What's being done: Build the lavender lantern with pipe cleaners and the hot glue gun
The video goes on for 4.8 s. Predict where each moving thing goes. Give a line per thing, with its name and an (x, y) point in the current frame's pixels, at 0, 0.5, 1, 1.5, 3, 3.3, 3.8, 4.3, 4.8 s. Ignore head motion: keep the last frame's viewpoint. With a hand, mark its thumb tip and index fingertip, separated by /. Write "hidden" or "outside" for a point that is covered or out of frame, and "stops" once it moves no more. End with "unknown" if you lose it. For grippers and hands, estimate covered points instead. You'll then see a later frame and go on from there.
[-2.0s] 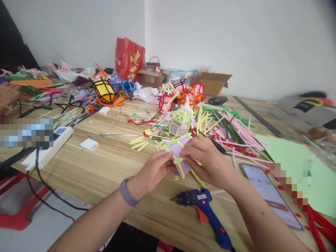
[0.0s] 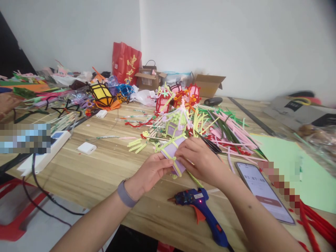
lavender paper lantern with yellow-green pipe cleaner frame: (175, 154) (176, 154) (179, 155) (178, 154) (179, 158) (179, 158) (180, 157) (181, 158) (180, 153)
right hand: (178, 157)/(176, 159) (184, 151)/(182, 148) (193, 147)/(191, 144) (193, 145)/(191, 144) (194, 150)/(193, 152) (195, 150)/(193, 153) (197, 150)/(195, 152) (198, 151)/(197, 153) (200, 151)/(199, 153)

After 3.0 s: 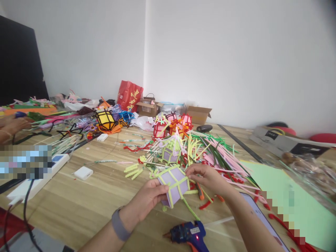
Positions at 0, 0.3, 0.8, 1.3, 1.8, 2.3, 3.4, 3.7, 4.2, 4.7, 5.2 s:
left hand: (172, 186)/(176, 184) (172, 188)/(176, 185) (171, 189)/(176, 183) (172, 191)/(177, 185) (172, 190)/(175, 179) (169, 190)/(172, 180) (166, 185)/(168, 179) (166, 185)/(168, 178) (167, 187)/(168, 178) (166, 185)/(166, 179) (163, 176)/(169, 175)

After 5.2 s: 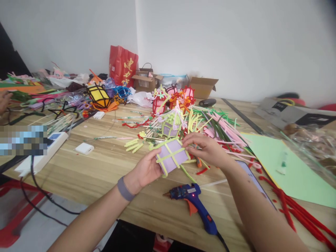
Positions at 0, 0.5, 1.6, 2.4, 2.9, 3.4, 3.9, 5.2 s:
lavender paper lantern with yellow-green pipe cleaner frame: (172, 155) (165, 154) (155, 142) (156, 141) (153, 140) stops
blue hot glue gun: (193, 195) (193, 195) (217, 194) (196, 157) (200, 159) (191, 164) stops
left hand: (163, 148)/(169, 148) (164, 149)/(167, 145) (156, 144)/(156, 136) (162, 149)/(158, 136) (159, 145)/(154, 134) (156, 142)/(152, 133) stops
right hand: (186, 148)/(183, 149) (180, 151)/(173, 144) (204, 201)/(209, 204) (188, 161)/(180, 159) (189, 162)/(185, 164) (181, 163)/(180, 173) (178, 163)/(181, 178) (179, 163)/(185, 182)

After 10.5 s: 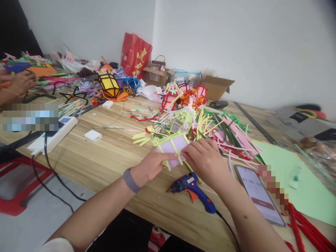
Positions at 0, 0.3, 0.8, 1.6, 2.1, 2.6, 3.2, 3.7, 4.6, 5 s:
left hand: (180, 156)/(183, 148) (181, 157)/(182, 147) (183, 157)/(185, 145) (182, 158)/(184, 142) (183, 158)/(184, 141) (182, 158)/(184, 143) (181, 158)/(184, 143) (180, 153)/(184, 145) (181, 158)/(183, 144) (182, 159)/(185, 141)
right hand: (182, 151)/(186, 156) (183, 151)/(186, 156) (193, 149)/(193, 150) (195, 148)/(193, 143) (192, 148)/(194, 139) (192, 149)/(194, 140) (191, 150)/(192, 141) (194, 147)/(195, 140) stops

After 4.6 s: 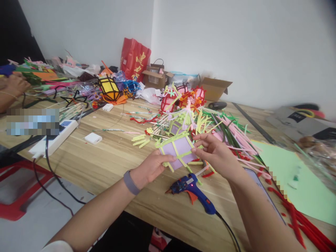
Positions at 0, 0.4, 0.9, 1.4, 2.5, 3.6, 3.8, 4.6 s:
lavender paper lantern with yellow-green pipe cleaner frame: (177, 152) (177, 153) (177, 154) (176, 154) (173, 150) (172, 149) (171, 148) (168, 145)
blue hot glue gun: (192, 186) (192, 186) (192, 186) (192, 186) (192, 186) (192, 186) (191, 187) (233, 162)
left hand: (179, 159)/(182, 145) (180, 160)/(183, 142) (180, 164)/(184, 148) (179, 162)/(182, 149) (178, 159)/(179, 144) (176, 157)/(176, 143) (175, 157)/(176, 143) (175, 153)/(173, 136)
right hand: (190, 149)/(193, 142) (192, 149)/(194, 141) (191, 150)/(194, 141) (191, 149)/(193, 142) (191, 147)/(191, 143) (197, 153)/(200, 156) (198, 197)/(201, 196) (226, 166)/(217, 166)

